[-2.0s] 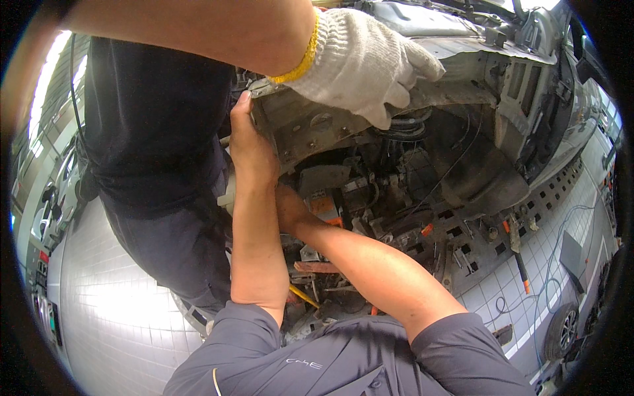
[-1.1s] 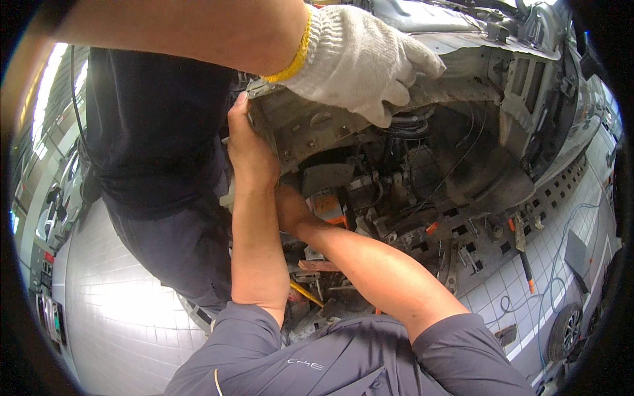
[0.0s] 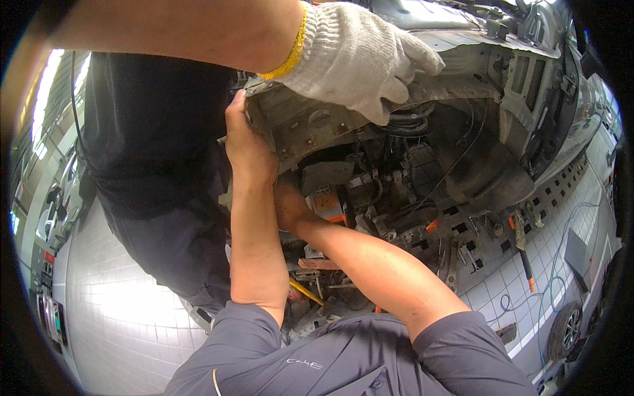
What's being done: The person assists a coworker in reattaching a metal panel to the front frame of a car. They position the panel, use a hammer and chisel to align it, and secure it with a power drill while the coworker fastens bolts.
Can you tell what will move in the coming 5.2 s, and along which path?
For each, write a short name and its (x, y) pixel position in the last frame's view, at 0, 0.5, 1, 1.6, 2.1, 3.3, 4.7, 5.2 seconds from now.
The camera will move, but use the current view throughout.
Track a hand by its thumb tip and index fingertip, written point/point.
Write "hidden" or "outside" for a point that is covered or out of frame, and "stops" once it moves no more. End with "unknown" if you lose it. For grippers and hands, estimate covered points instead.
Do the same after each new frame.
left hand: (238, 93)/(263, 85) (236, 84)/(260, 77) (237, 93)/(264, 84) (234, 95)/(260, 85) (233, 95)/(267, 85) (229, 97)/(252, 77) (224, 94)/(246, 76) (217, 104)/(241, 81)
right hand: (265, 207)/(269, 204) (265, 206)/(268, 208) (263, 207)/(269, 206) (258, 209)/(268, 196) (258, 209)/(268, 200) (254, 200)/(265, 195) (307, 233)/(314, 243) (393, 287)/(397, 290)

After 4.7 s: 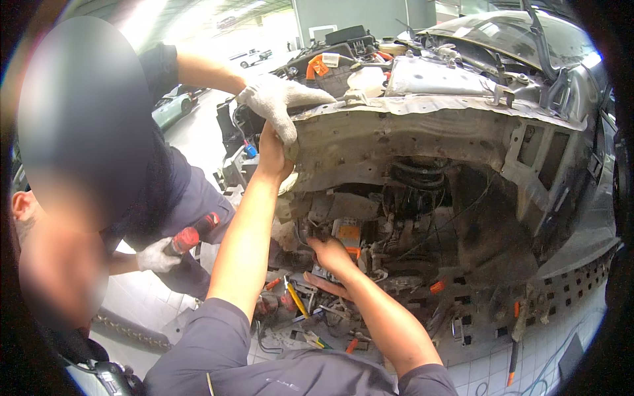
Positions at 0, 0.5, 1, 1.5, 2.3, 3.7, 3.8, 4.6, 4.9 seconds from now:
left hand: (278, 114)/(298, 105) (272, 119)/(294, 108) (259, 129)/(276, 118) (273, 123)/(277, 111) (265, 125)/(286, 116) (278, 121)/(298, 110) (280, 120)/(300, 109) (265, 164)/(285, 151) (315, 320)/(325, 318)
right hand: (311, 241)/(315, 252) (370, 323)/(374, 328) (406, 354)/(410, 356) (427, 363)/(430, 364) (416, 353)/(420, 356) (421, 361)/(426, 362) (419, 362)/(424, 363) outside outside

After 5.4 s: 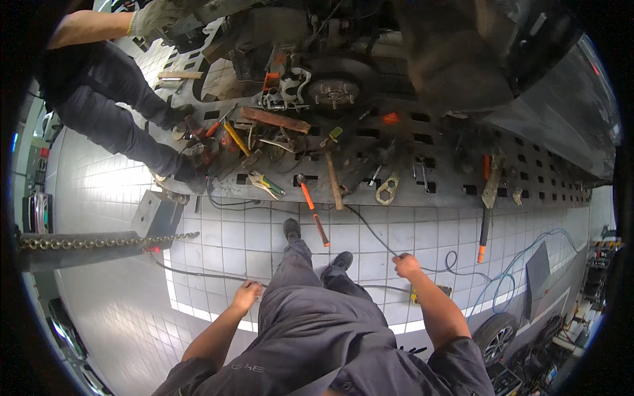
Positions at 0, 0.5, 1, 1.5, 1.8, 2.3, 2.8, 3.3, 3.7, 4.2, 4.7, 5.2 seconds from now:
orange-handled ball-peen hammer: (313, 210) (313, 206) (294, 214) (219, 226) (187, 222) (200, 208) (207, 198) (230, 188) (166, 121) outside outside outside
wooden-handled body hammer: (333, 178) (333, 178) (333, 178) (333, 178) (335, 174) (330, 171) (338, 183) (378, 137) (431, 58) outside outside outside
left hand: (257, 284)/(260, 286) (247, 314)/(250, 315) (281, 241)/(273, 224) (227, 196)/(226, 202) (195, 229)/(199, 231) (201, 229)/(203, 235) (223, 184)/(221, 186) (256, 149)/(251, 157) (188, 83)/(196, 94) outside outside unknown
right hand: (395, 258)/(396, 263) (318, 230)/(325, 228) (304, 249)/(304, 240) (318, 196)/(336, 190) (322, 199)/(334, 193) (328, 189)/(336, 186) (336, 201)/(348, 203) (374, 174)/(380, 170) (414, 104)/(430, 91) outside unknown

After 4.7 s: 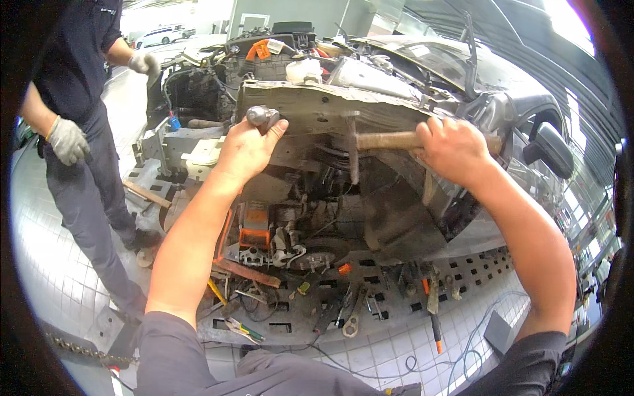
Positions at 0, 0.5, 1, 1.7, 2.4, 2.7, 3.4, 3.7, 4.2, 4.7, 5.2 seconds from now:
orange-handled ball-peen hammer: (259, 122) (225, 121) (272, 69) (274, 42) (265, 54) (282, 54) (272, 66) (276, 63) (274, 73) (278, 237) (305, 230)
wooden-handled body hammer: (404, 141) (399, 150) (400, 141) (389, 177) (407, 147) (407, 152) (394, 175) (402, 151) (399, 161) (404, 175) (379, 158)
left hand: (287, 125)/(271, 125) (309, 56)/(276, 80) (332, 63)/(299, 64) (316, 41)/(296, 45) (329, 63)/(299, 67) (344, 51)/(320, 55) (334, 67)/(290, 71) (336, 57)/(293, 68) (336, 60)/(295, 69) (281, 160)/(292, 181) (286, 152)/(306, 159)
right hand: (419, 151)/(431, 136) (413, 164)/(427, 150) (413, 155)/(426, 143) (403, 188)/(418, 170) (419, 164)/(436, 146) (416, 166)/(431, 147) (408, 181)/(421, 171) (404, 180)/(420, 164) (410, 174)/(431, 177) (398, 198)/(393, 208) (376, 179)/(382, 188)

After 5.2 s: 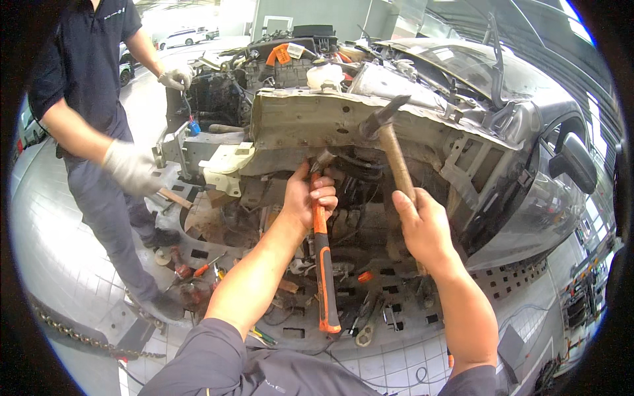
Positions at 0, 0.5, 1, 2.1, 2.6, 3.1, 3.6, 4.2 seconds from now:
orange-handled ball-peen hammer: (322, 243) (313, 249) (299, 246) (308, 249) (303, 247) (324, 241) (333, 241) (349, 240)
wooden-handled body hammer: (400, 173) (428, 162) (426, 165) (397, 193) (392, 193) (395, 209) (384, 188) (400, 181)
left hand: (305, 161)/(325, 170) (300, 172)/(315, 183) (280, 167)/(297, 177) (284, 171)/(301, 181) (280, 173)/(297, 182) (313, 165)/(329, 177) (321, 165)/(337, 173) (335, 163)/(352, 172)
right hand: (396, 195)/(403, 203) (410, 189)/(412, 195) (398, 213)/(409, 207) (399, 210)/(404, 218) (380, 211)/(388, 220) (386, 226)/(379, 238) (380, 209)/(383, 216) (397, 203)/(398, 215)

